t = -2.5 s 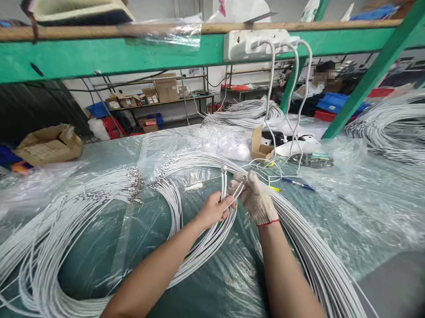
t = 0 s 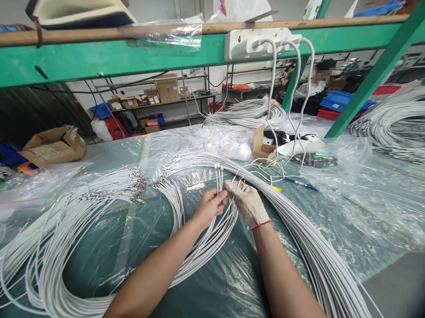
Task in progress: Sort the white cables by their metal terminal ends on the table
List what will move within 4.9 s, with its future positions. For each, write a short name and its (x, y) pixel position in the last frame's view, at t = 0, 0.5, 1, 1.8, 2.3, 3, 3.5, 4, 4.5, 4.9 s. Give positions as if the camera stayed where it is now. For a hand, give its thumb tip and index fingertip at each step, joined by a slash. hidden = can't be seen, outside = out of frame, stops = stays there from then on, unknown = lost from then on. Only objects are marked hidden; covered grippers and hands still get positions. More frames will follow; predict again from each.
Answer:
left hand: (230, 191)/(224, 198) (230, 192)/(224, 202) (235, 197)/(229, 207) (234, 196)/(233, 204) (232, 194)/(232, 201) (238, 198)/(232, 205) (237, 196)/(231, 204) (235, 195)/(232, 204) (237, 195)/(235, 203) (236, 195)/(230, 202)

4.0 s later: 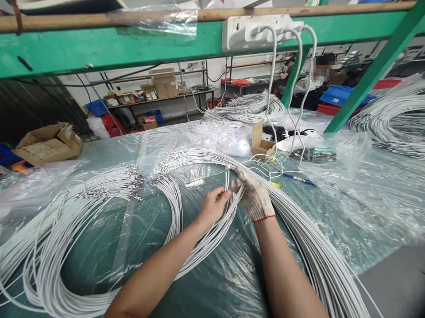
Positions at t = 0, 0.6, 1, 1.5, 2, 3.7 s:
left hand: (233, 192)/(231, 201) (236, 192)/(233, 200) (235, 192)/(229, 198) (234, 191)/(228, 198) (232, 192)/(235, 202) (243, 208)/(240, 216)
right hand: (240, 174)/(237, 174) (244, 171)/(241, 175) (245, 173)/(243, 177) (251, 167)/(240, 174) (242, 173)/(237, 172) (240, 178)/(242, 169)

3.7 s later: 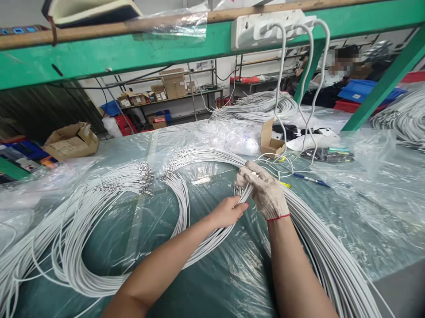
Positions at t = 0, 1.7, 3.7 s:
small bunch of white cables with metal terminals: (207, 246) (204, 238) (207, 235)
left hand: (249, 205)/(246, 213) (241, 186)/(242, 191) (244, 188)/(242, 195)
right hand: (247, 175)/(249, 166) (239, 175)/(236, 173) (244, 174)/(244, 179)

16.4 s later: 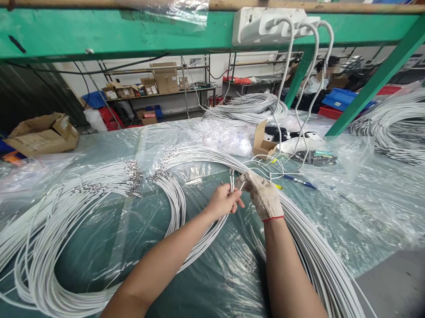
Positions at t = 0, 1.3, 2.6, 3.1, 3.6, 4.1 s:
left hand: (243, 192)/(238, 196) (242, 192)/(238, 196) (245, 192)/(244, 198) (242, 190)/(242, 198) (235, 194)/(236, 201) (225, 195)/(225, 202)
right hand: (246, 175)/(239, 180) (249, 175)/(242, 183) (249, 175)/(245, 185) (255, 174)/(242, 179) (243, 174)/(237, 177) (223, 185)/(219, 188)

